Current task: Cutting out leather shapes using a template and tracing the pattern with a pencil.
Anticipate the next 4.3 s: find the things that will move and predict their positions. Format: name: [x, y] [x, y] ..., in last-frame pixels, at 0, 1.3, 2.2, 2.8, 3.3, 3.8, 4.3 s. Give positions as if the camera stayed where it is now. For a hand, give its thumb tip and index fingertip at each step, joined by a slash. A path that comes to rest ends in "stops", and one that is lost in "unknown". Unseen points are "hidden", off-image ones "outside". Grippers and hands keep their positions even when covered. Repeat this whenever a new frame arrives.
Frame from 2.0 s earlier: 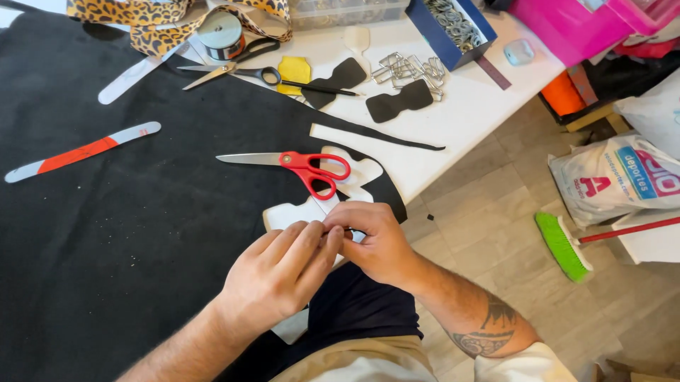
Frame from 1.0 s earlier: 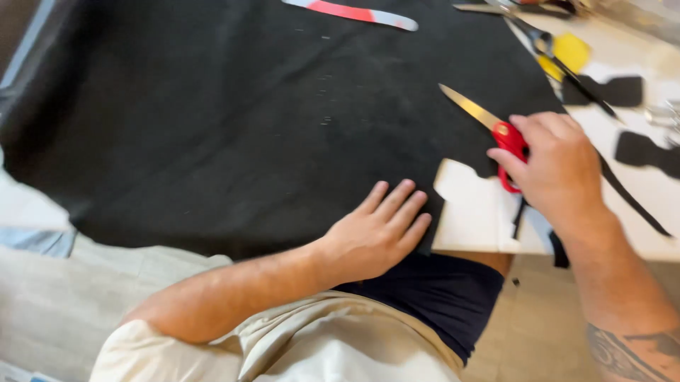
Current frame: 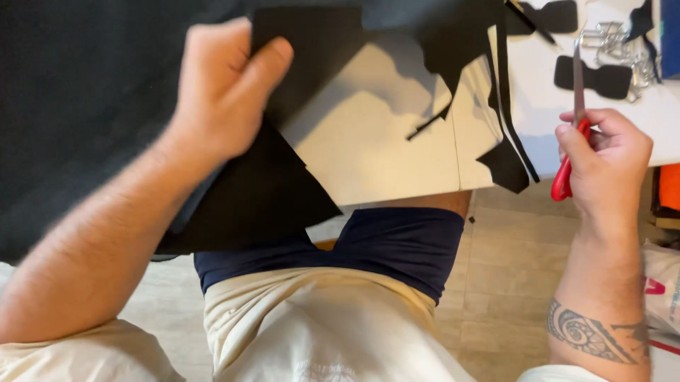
red-handled scissors: [580, 125] hidden [444, 87] [451, 96] [449, 89] stops
large black leather sheet: [138, 95] [134, 11] [178, 0] stops
left hand: [281, 52]/[250, 87] [254, 78]/[262, 62] [366, 208]/[364, 120] [375, 177]/[378, 112] [380, 161]/[389, 102] [392, 151]/[398, 94] [404, 147]/[397, 76]

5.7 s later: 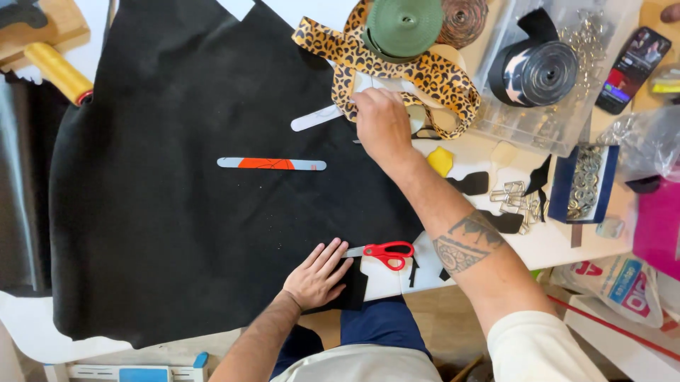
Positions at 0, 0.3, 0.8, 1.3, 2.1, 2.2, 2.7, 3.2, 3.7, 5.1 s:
red-handled scissors: [370, 250] [370, 250] [370, 250] [370, 250] [370, 250] [370, 250] [370, 250] [370, 250] [377, 231] [331, 215]
translucent bow-shaped template: hidden hidden hidden [342, 75] [324, 84] [318, 86] [311, 154] [382, 230] [453, 229] [396, 215]
white nail file: [319, 117] [315, 104] [312, 108] [312, 108] [311, 97] [309, 104] [306, 115] stops
leopard-print ribbon: [393, 69] [389, 65] [393, 62] [388, 57] [406, 67] [408, 75] [413, 150] stops
left hand: [348, 282]/[353, 257] [351, 284]/[354, 259] [353, 282]/[356, 256] [355, 281]/[356, 256] [359, 282]/[359, 255] [359, 284]/[359, 258] [351, 310]/[347, 271] [346, 279]/[344, 249] [370, 237]/[375, 216] [378, 305]/[379, 305]
right hand: [356, 103]/[348, 101] [361, 107]/[362, 105] [335, 95]/[334, 91] [366, 89]/[363, 79] [343, 98]/[353, 93] [339, 99]/[347, 93] [319, 155]/[323, 154] [397, 232]/[391, 228] [459, 238]/[460, 228] [397, 225]/[398, 215]

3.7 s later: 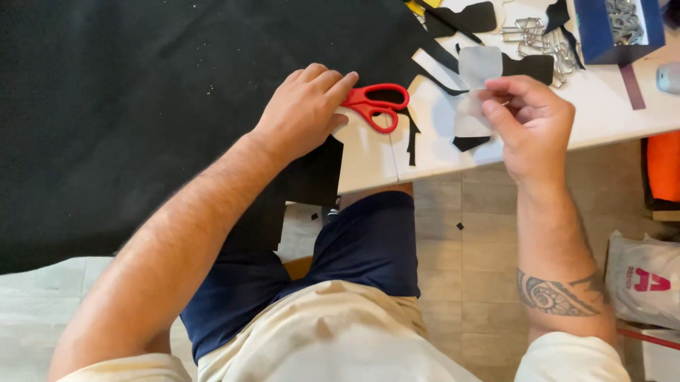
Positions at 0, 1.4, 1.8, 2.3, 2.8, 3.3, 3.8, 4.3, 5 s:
red-handled scissors: [351, 99] [269, 30] stops
translucent bow-shaped template: [477, 90] [384, 80] [367, 117] [385, 102] [397, 85] [380, 86] [384, 75] [386, 77] [394, 75]
black pencil: [452, 24] [452, 24] [452, 24] [452, 24] [452, 24] [454, 16] outside [524, 57] [506, 31]
left hand: [339, 115]/[349, 73] [346, 252]/[346, 253] [298, 282]/[297, 263] unknown
right hand: [485, 108]/[490, 85] [384, 97]/[387, 82] [360, 160]/[372, 111] [339, 262]/[347, 231] [413, 113]/[421, 84] [471, 54]/[476, 30] [506, 23]/outside [494, 92]/[512, 76] [474, 66]/[480, 61]

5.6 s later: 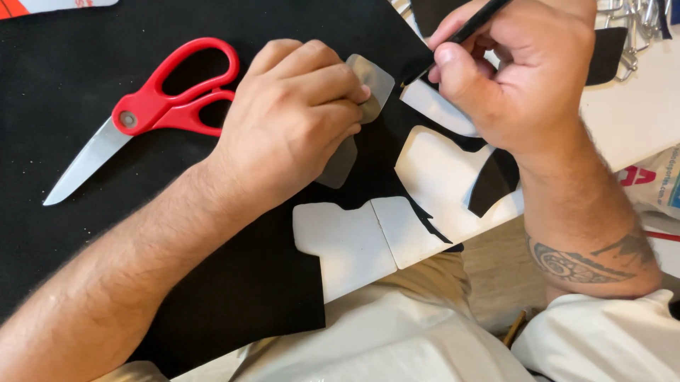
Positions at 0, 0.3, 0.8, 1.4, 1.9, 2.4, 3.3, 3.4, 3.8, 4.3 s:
translucent bow-shaped template: [359, 115] [360, 117] [360, 119] [362, 119] [361, 122] [361, 121] [362, 120] [362, 119] [370, 111] [376, 109]
black pencil: [465, 32] [459, 36] [450, 39] [455, 55] [452, 73] [461, 89] [454, 95] [473, 90] [490, 110] [503, 92]
left hand: [359, 118]/[356, 114] [361, 121]/[357, 114] [361, 124]/[364, 109] [363, 125]/[367, 109] [364, 128]/[364, 115] [360, 135]/[369, 113] [360, 144]/[358, 129] [359, 144]/[354, 129] [351, 136]/[358, 113] [352, 140]/[367, 113]
right hand: [439, 43]/[434, 40] [433, 50]/[431, 50] [429, 54]/[437, 66] [420, 81]/[423, 82] [410, 107]/[409, 99] [401, 118]/[406, 110] [394, 120]/[400, 112] [408, 118]/[412, 106] [422, 130]/[424, 120] [428, 106]/[433, 99]

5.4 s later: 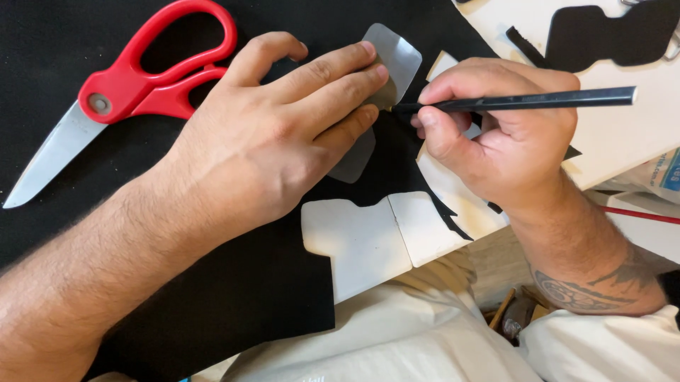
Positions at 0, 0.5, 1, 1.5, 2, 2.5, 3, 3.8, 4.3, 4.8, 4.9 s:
black pencil: [515, 102] [511, 106] [511, 109] [502, 116] [495, 126] [493, 132] [490, 135] [484, 150] [466, 154] [450, 173] [449, 173]
left hand: [361, 127]/[375, 99] [364, 116]/[370, 102] [365, 113]/[370, 99] [366, 113]/[369, 99] [366, 112]/[368, 95] [367, 111]/[369, 94] [364, 122]/[363, 100] [362, 114]/[367, 90] [361, 144]/[369, 99] [352, 164]/[370, 106] [352, 164]/[371, 106]
right hand: [423, 107]/[430, 98] [418, 112]/[424, 100] [419, 113]/[425, 102] [414, 120]/[421, 106] [406, 126]/[416, 116] [403, 128]/[413, 119] [398, 131]/[408, 121] [393, 144]/[401, 137] [388, 161]/[398, 157] [379, 189]/[384, 179] [377, 191]/[382, 180]

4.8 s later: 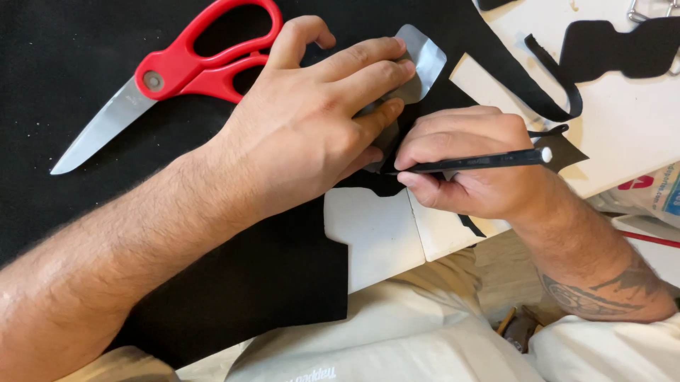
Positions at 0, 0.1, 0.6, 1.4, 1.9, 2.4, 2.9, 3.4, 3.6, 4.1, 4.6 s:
black pencil: [470, 163] [469, 164] [469, 181] [500, 127] [529, 94] [531, 102] [487, 162] [464, 209] [464, 218] [642, 25] outside
left hand: [375, 153]/[396, 98] [374, 153]/[398, 98] [373, 156]/[397, 99] [384, 141]/[398, 92] [380, 146]/[405, 90] [378, 150]/[405, 90] [383, 140]/[399, 94] [379, 144]/[393, 100] [377, 149]/[394, 97] [371, 147]/[372, 110] [374, 143]/[379, 110]
right hand: [400, 176]/[406, 166] [398, 178]/[404, 168] [395, 184]/[399, 175] [418, 144]/[429, 138] [431, 119]/[441, 112] [431, 111]/[442, 107] [404, 171]/[418, 164] [392, 191]/[396, 183] [387, 192]/[392, 183] [526, 60]/[528, 53] [474, 42]/[481, 34]

